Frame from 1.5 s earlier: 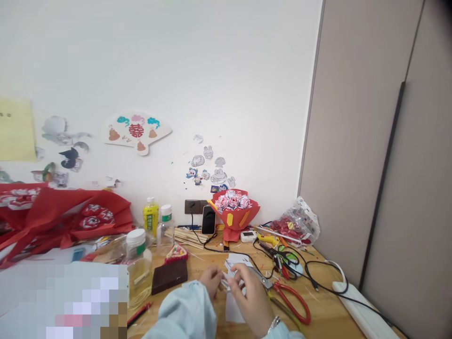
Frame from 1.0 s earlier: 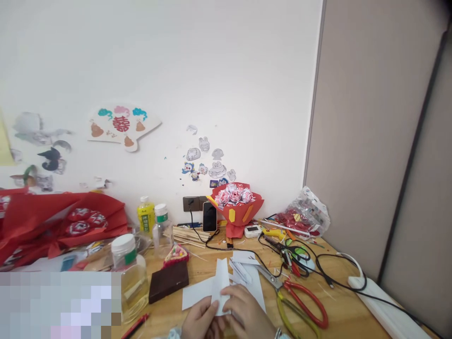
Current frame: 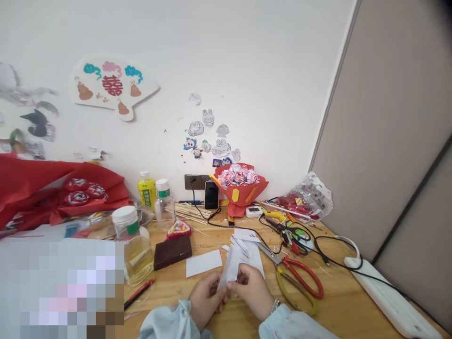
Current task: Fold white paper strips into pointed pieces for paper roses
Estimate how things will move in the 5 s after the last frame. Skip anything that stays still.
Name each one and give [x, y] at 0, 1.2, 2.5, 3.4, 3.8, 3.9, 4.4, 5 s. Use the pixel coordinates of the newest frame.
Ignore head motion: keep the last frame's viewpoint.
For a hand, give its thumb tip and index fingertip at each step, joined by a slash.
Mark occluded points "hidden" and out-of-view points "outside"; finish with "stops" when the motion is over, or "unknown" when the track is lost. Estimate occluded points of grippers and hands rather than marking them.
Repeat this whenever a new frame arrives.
white paper strip: [229, 270] [228, 269] [225, 268] [223, 270] [223, 266] [224, 267] [223, 266] [221, 264]
left hand: [232, 283]/[228, 288] [233, 280]/[230, 289] [228, 291]/[224, 295] [228, 281]/[222, 266] stops
right hand: [229, 284]/[232, 282] [229, 276]/[237, 289] [230, 283]/[235, 290] [225, 292]/[230, 300] [225, 288]/[229, 295] [225, 287]/[231, 297] [227, 281]/[236, 295] [228, 278]/[234, 292]

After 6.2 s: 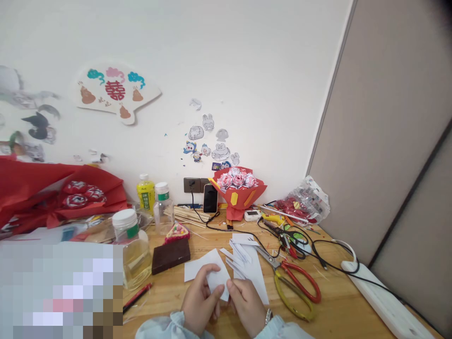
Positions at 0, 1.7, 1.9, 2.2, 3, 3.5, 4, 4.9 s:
white paper strip: [216, 273] [221, 264] [225, 273] [224, 281] [223, 270] stops
right hand: [229, 278]/[233, 303] [231, 278]/[238, 290] [237, 270]/[243, 288] [243, 265]/[247, 282] [224, 296]/[221, 296] [228, 287]/[224, 282] [225, 285]/[226, 283] [225, 285]/[231, 291]

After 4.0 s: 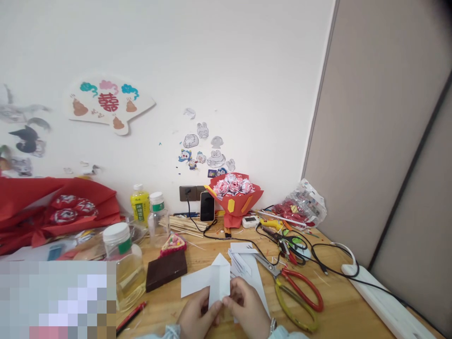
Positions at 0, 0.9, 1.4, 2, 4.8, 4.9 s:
left hand: [224, 300]/[224, 303] [224, 305]/[222, 317] [225, 312]/[225, 298] [222, 313]/[225, 321] [227, 306]/[218, 303] [226, 306]/[218, 303]
right hand: [225, 300]/[225, 297] [224, 299]/[231, 305] [232, 298]/[230, 306] [226, 301]/[225, 299] unknown

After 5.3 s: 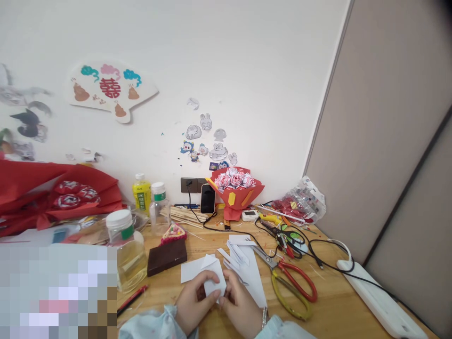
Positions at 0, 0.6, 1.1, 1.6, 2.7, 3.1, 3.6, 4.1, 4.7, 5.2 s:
white paper strip: [214, 278] [214, 279] [215, 280] [213, 277] [217, 281] [218, 282] [218, 286] [220, 295] stops
left hand: [222, 292]/[218, 284] [222, 289]/[217, 286] [223, 289]/[217, 286] [222, 287]/[216, 284] [210, 273]/[210, 274] [210, 275]/[213, 269] [209, 275]/[211, 278] [218, 285]/[214, 291] [217, 284]/[211, 292] [215, 280]/[208, 289]
right hand: [223, 300]/[217, 276] [220, 301]/[219, 271] [221, 292]/[220, 271] [219, 299]/[220, 270] [228, 279]/[224, 279] [231, 277]/[222, 272] [232, 276]/[225, 278] [227, 282]/[223, 284] [224, 283]/[224, 294] [225, 281]/[224, 293]

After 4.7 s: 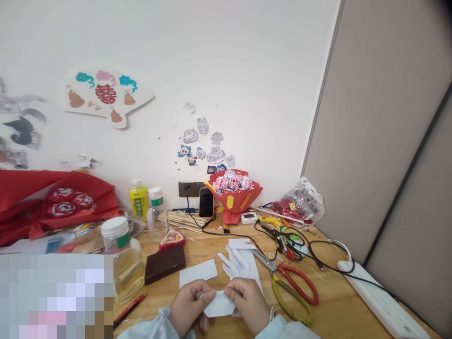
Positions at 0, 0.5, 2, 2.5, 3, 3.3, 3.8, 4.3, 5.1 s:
white paper strip: [219, 303] [219, 301] [220, 294] [213, 288] [218, 290] [218, 289] [218, 289] [219, 288] [216, 293]
left hand: [217, 290]/[211, 299] [215, 286]/[208, 296] [215, 294]/[213, 307] [217, 287]/[214, 299] [215, 288]/[216, 279] [212, 284]/[216, 281] [211, 284]/[219, 276] [211, 287]/[220, 273] [209, 282]/[214, 285]
right hand: [224, 289]/[224, 300] [225, 287]/[224, 299] [225, 287]/[227, 297] [220, 301]/[216, 293] [228, 288]/[220, 291] [228, 285]/[220, 281] [231, 283]/[223, 282] [231, 283]/[223, 280] [230, 286]/[221, 285]

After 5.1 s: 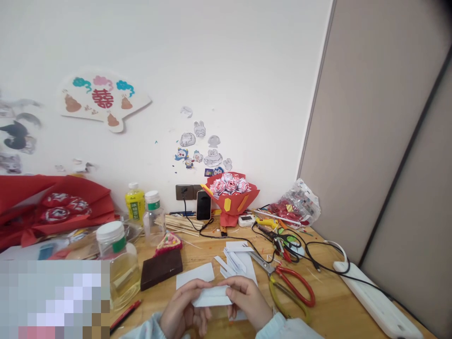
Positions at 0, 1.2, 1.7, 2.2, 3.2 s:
left hand: [205, 286]/[211, 289] [214, 294]/[214, 295] [215, 294]/[216, 300] [215, 295]/[214, 304] [212, 289]/[209, 304]
right hand: [226, 289]/[217, 289] [218, 298]/[220, 299] [217, 299]/[218, 302] [218, 297]/[219, 303] [221, 298]/[222, 301]

